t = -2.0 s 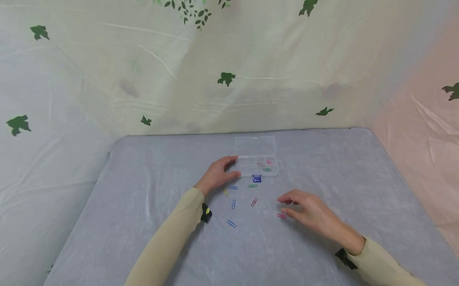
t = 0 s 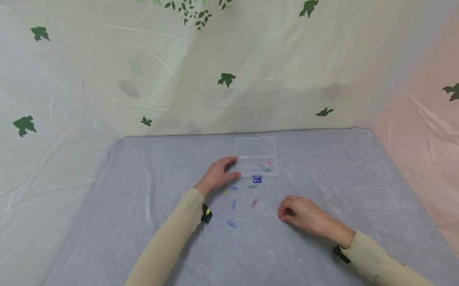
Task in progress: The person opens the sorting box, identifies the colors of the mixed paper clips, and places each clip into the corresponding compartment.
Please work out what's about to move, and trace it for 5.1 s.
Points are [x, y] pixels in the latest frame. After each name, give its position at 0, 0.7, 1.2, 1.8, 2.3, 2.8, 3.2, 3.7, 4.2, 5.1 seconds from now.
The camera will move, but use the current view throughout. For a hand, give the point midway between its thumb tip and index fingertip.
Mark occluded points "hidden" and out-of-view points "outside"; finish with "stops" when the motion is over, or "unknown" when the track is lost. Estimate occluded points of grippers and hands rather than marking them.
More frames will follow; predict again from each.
pink paper clip: [281, 214] [282, 211] [283, 197] [286, 182] [283, 168] [278, 159] [274, 155] [271, 154] [270, 157] [271, 162]
right hand: [282, 218] [284, 210] [287, 199] [288, 183] [285, 169] [280, 160] [277, 155] [275, 154] [274, 158] [273, 158]

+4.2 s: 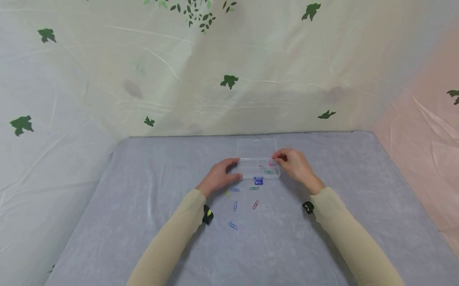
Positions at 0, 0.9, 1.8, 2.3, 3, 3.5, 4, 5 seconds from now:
right hand: [276, 159] [275, 160] [268, 182] [260, 191] [254, 200] [254, 204] stops

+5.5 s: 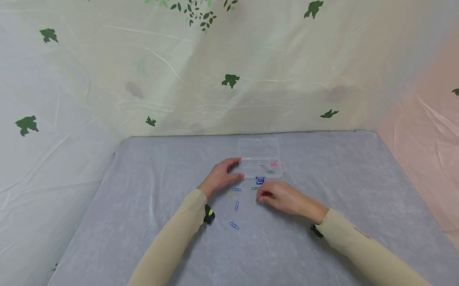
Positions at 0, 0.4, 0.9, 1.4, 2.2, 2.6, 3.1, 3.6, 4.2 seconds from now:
red paper clip: [257, 201] [262, 191] [267, 180] [266, 171] [263, 160] [263, 158] [263, 157] [264, 160] [264, 163]
right hand: [259, 201] [264, 192] [269, 181] [268, 173] [266, 161] stops

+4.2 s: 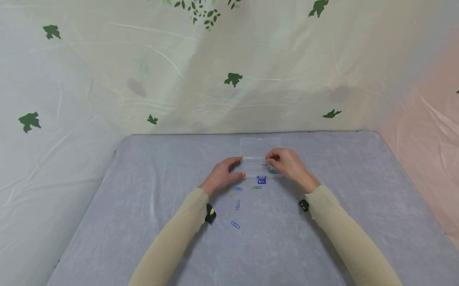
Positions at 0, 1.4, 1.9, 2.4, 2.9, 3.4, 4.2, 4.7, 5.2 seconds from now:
right hand: [268, 161] [258, 186] [258, 190] [258, 191] [258, 192] [259, 193] [260, 194] [261, 193] [264, 188]

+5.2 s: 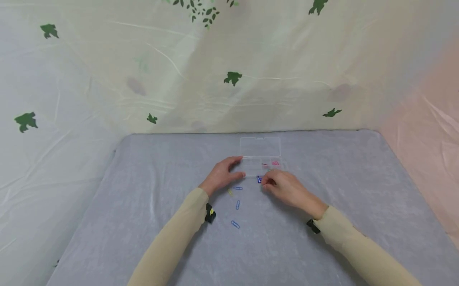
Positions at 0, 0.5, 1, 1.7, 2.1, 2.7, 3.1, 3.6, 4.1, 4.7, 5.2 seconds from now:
green paper clip: [263, 187] [270, 175] [274, 167] [271, 166] [270, 168] stops
right hand: [265, 187] [272, 178] [277, 168] [274, 168] [273, 170] [273, 168] [283, 161] [279, 164] stops

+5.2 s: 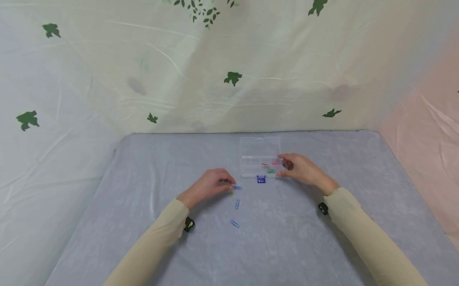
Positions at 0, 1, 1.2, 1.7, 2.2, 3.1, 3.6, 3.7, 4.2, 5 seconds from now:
yellow paper clip: [231, 192] [231, 192] [231, 191] [238, 182] [246, 173] [252, 170] stops
left hand: [235, 186] [231, 194] [231, 192] [239, 182] [247, 173] [253, 170] [254, 170] [253, 169] [250, 169] [242, 184]

